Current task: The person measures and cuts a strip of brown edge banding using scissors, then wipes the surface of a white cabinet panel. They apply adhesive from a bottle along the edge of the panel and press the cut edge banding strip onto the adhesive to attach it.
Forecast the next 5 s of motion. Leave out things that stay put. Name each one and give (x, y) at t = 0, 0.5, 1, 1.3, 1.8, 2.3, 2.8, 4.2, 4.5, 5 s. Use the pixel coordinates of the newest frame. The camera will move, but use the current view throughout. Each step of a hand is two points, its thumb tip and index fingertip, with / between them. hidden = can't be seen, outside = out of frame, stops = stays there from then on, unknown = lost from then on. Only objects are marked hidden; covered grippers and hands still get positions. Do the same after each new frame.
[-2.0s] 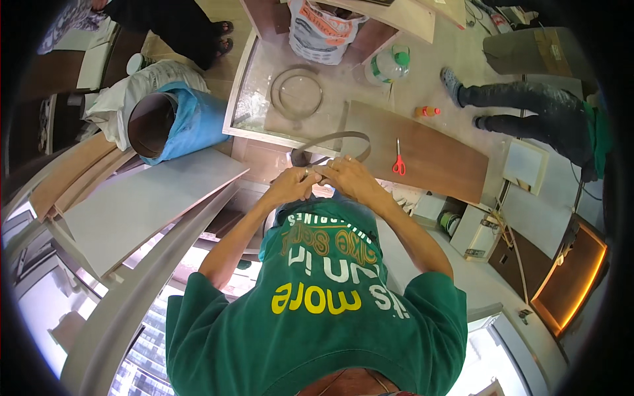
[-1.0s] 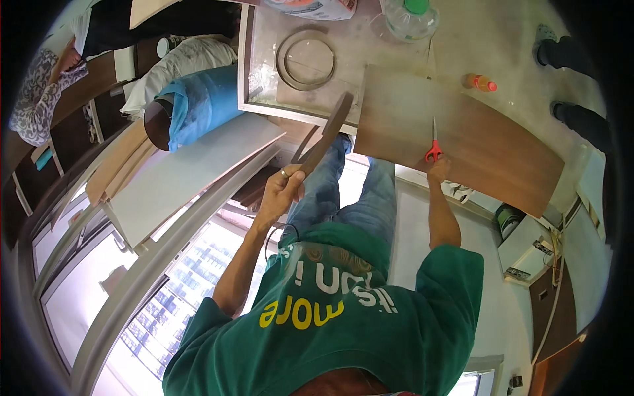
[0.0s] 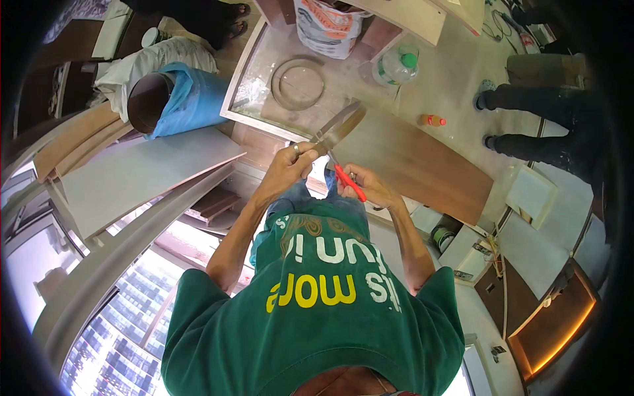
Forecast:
red-handled scissors: (342, 174) (321, 174) (313, 173) (310, 161) (372, 156) (367, 150) stops
brown edge banding strip: (337, 133) (334, 138) (334, 136) (299, 158) (254, 201) (220, 139) (192, 115) (330, 108) stops
left hand: (315, 153)/(322, 155) (300, 161)/(306, 163) (293, 158)/(301, 163) (286, 156)/(293, 161) (208, 155)/(223, 142) (201, 114)/(211, 90) unknown
right hand: (341, 191)/(344, 185) (321, 195)/(326, 185) (312, 193)/(321, 190) (314, 178)/(321, 177) (368, 162)/(371, 165) (235, 173)/(228, 158) (305, 150)/(308, 148) unknown

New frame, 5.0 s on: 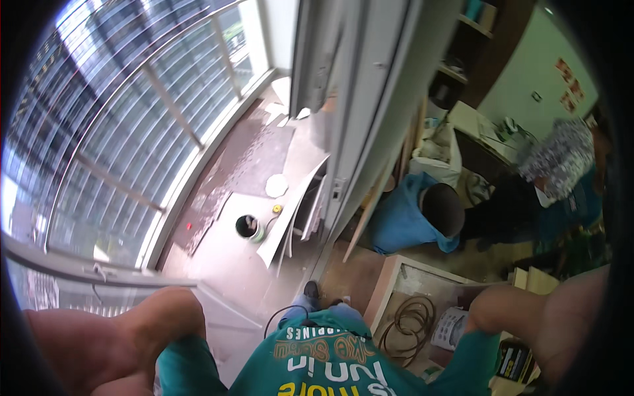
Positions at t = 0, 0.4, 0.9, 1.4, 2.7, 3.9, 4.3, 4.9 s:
white cloth rag: (276, 185) (276, 185) (276, 185) (276, 185) (276, 185) (283, 279) (277, 359) (303, 364)

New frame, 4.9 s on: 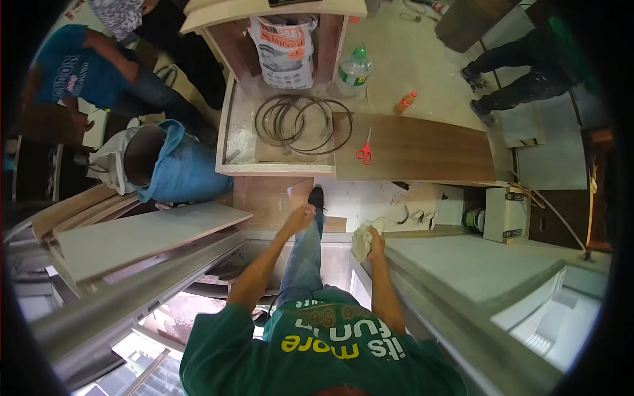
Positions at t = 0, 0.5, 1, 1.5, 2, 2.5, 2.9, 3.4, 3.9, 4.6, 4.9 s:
brown edge banding strip: (317, 127) (321, 132) (323, 51) (472, 85) (511, 80) (527, 64) (542, 68) (532, 69) (528, 74) (470, 53) (521, 57)
white cloth rag: (365, 241) (359, 228) (375, 121) (493, 77) (525, 75) (518, 61) (526, 51) (539, 56) (544, 63) (505, 46) (513, 49)
left hand: (312, 212)/(311, 208) (323, 157)/(320, 151) (337, 91)/(337, 94) (439, 105)/(432, 110) (491, 85)/(487, 92) (493, 62)/(487, 66) (510, 62)/(507, 61) (513, 77)/(509, 82) (479, 96)/(471, 103) (480, 67)/(472, 62) (498, 72)/(493, 83)
right hand: (370, 227)/(369, 225) (355, 223)/(358, 224) (382, 121)/(378, 122) (497, 78)/(481, 70) (531, 84)/(520, 76) (522, 72)/(518, 67) (517, 59)/(517, 53) (540, 61)/(539, 60) (544, 62)/(551, 70) (504, 49)/(498, 45) (509, 53)/(506, 49)

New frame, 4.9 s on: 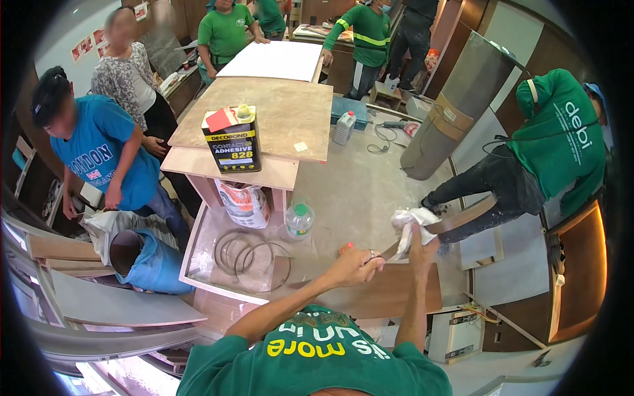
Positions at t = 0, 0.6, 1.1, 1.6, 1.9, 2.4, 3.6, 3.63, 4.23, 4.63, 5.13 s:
brown edge banding strip: (426, 231) (427, 249) (432, 254) (441, 264) (454, 270) (370, 297) (291, 219) (288, 221) (302, 298) (329, 255) (322, 255)
white cloth rag: (412, 229) (487, 184) (507, 180) (522, 191) (541, 197) (540, 246) (424, 264) (424, 264) (412, 270) (373, 265) (344, 251)
left hand: (381, 261)/(376, 271) (359, 300)/(350, 307) (335, 314)/(330, 320) (334, 320)/(328, 324) (334, 323)/(328, 327) (337, 315)/(340, 320) (340, 328)/(349, 322) (338, 327)/(348, 321) (343, 311)/(340, 299) (329, 265)/(314, 251) (334, 262)/(331, 252)
right hand: (416, 224)/(418, 218) (491, 188)/(494, 175) (513, 182)/(515, 167) (525, 193)/(530, 180) (546, 200)/(549, 187) (547, 241)/(547, 242) (430, 257)/(428, 255) (431, 257)/(428, 255) (422, 265)/(419, 260) (396, 255)/(376, 244) (347, 257)/(346, 241)

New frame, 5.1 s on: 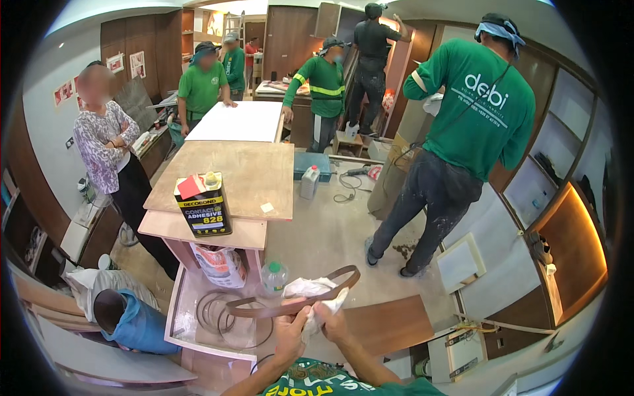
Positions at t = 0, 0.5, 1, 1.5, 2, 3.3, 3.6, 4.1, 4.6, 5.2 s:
brown edge banding strip: (295, 305) (367, 283) (396, 282) (391, 291) (406, 304) (401, 277) (373, 300) (406, 295) (414, 311) (388, 266)
white cloth rag: (315, 299) (350, 297) (349, 297) (434, 225) (512, 194) (359, 287) (424, 246) (497, 208) (543, 229) (368, 313)
left hand: (307, 310)/(303, 301) (319, 312)/(317, 310) (336, 321)/(334, 328) (342, 337)/(338, 345) (323, 358)/(318, 365) (327, 316)/(326, 320) (330, 332)/(330, 336) (304, 345)/(304, 351) (291, 343)/(293, 349) (362, 313)/(365, 308)
right hand: (318, 304)/(316, 289) (356, 295)/(355, 283) (353, 298)/(354, 294) (439, 226)/(439, 213) (512, 189)/(516, 180) (356, 284)/(356, 275) (428, 245)/(427, 232) (501, 214)/(502, 191) (548, 220)/(552, 207) (384, 311)/(374, 293)

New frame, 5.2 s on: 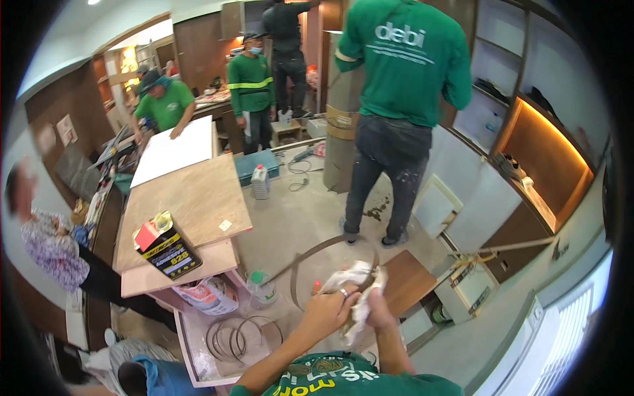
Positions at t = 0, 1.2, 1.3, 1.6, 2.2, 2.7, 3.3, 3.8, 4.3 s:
brown edge banding strip: (357, 243) (419, 233) (431, 239) (437, 236) (401, 274) (402, 281) (347, 331) (414, 256) (447, 240)
white cloth rag: (357, 294) (395, 258) (403, 250) (449, 217) (512, 186) (522, 203) (406, 277) (390, 288) (403, 275)
left hand: (349, 298)/(350, 291) (342, 320)/(344, 320) (338, 325)/(340, 326) (308, 348)/(310, 349) (222, 345)/(223, 347) (229, 337)/(230, 338) (314, 312)/(318, 311) (379, 293)/(395, 285) (380, 303)/(381, 306)
right hand: (370, 287)/(355, 272) (397, 262)/(395, 250) (407, 250)/(405, 237) (453, 214)/(454, 204) (512, 185)/(515, 172) (525, 189)/(531, 185) (411, 271)/(407, 269) (389, 282)/(390, 273) (410, 265)/(411, 262)

